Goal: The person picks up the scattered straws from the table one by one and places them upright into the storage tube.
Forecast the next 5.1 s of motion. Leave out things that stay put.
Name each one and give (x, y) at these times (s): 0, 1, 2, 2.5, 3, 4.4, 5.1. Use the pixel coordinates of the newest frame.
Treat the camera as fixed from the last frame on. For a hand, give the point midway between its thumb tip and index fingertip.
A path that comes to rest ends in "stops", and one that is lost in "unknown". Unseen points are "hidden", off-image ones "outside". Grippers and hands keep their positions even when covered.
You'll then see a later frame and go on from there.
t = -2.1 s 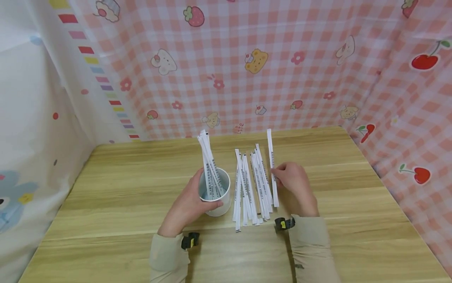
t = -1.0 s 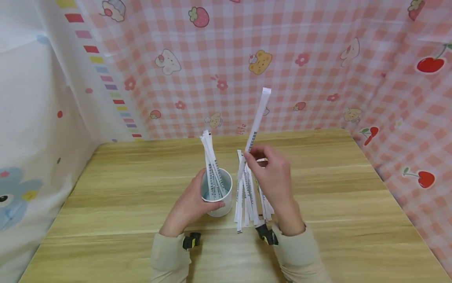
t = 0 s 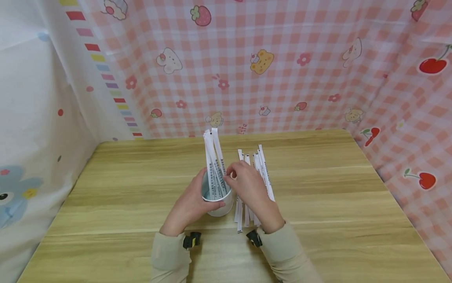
white paper-wrapped straw: (267, 175) (267, 175) (267, 175) (267, 175) (267, 177) (280, 136) (238, 148)
right hand: (225, 175) (243, 161) (266, 166) (265, 175) (266, 178) (268, 151) (232, 162)

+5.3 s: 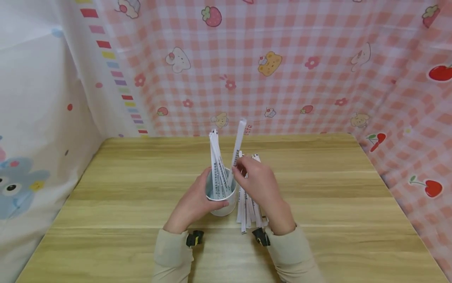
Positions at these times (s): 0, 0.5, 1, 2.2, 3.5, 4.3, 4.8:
white paper-wrapped straw: (236, 155) (228, 162) (226, 164) hidden hidden hidden hidden
white paper-wrapped straw: hidden hidden hidden (269, 188) (272, 187) (268, 163) (269, 141)
right hand: (232, 167) (229, 174) (229, 175) (261, 163) (268, 183) (266, 161) (262, 150)

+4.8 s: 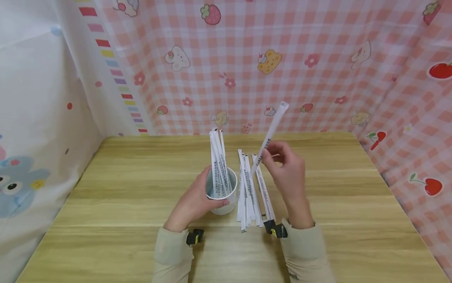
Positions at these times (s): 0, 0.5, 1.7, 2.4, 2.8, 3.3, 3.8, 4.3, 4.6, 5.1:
white paper-wrapped straw: (268, 139) (241, 149) (224, 161) stops
right hand: (262, 149) (238, 157) (228, 168) (258, 153) (258, 163) (255, 171) (255, 179) (257, 181) (258, 181) (261, 174)

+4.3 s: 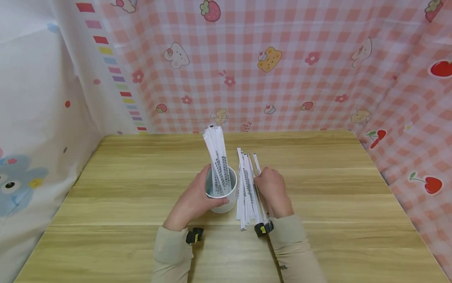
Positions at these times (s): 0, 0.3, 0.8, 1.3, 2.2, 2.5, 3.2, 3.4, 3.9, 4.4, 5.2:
brown and white wrapped straw: (264, 186) (264, 186) (264, 179) (265, 172) (250, 143) (229, 156) (226, 161) (220, 161) stops
right hand: (257, 180) (258, 180) (261, 172) (262, 168) (243, 154) (228, 163) (228, 171) (233, 163) (260, 151) (261, 167) (257, 180)

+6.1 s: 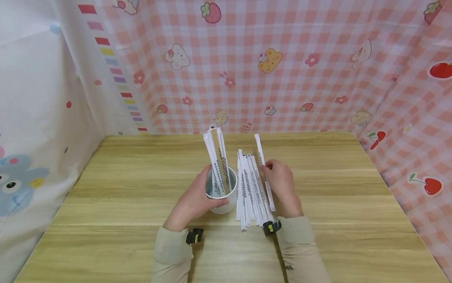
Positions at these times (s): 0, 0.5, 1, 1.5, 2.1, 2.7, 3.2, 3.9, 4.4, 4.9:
white paper-wrapped straw: (266, 172) (264, 150) (257, 140) (235, 153) (230, 161) (225, 159) stops
right hand: (259, 165) (258, 150) (248, 150) (231, 159) (228, 170) (241, 154) (257, 159) (258, 175) (260, 184) (260, 183)

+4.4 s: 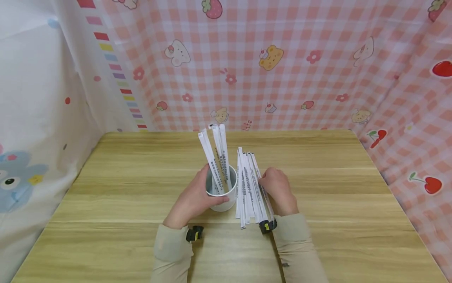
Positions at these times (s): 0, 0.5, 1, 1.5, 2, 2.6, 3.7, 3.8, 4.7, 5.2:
white paper-wrapped straw: (263, 186) (264, 185) (266, 169) (268, 141) (259, 143) (233, 155) (229, 158) stops
right hand: (260, 181) (260, 181) (263, 164) (263, 149) (252, 151) (233, 161) (248, 148) (251, 148) (254, 168) (257, 178)

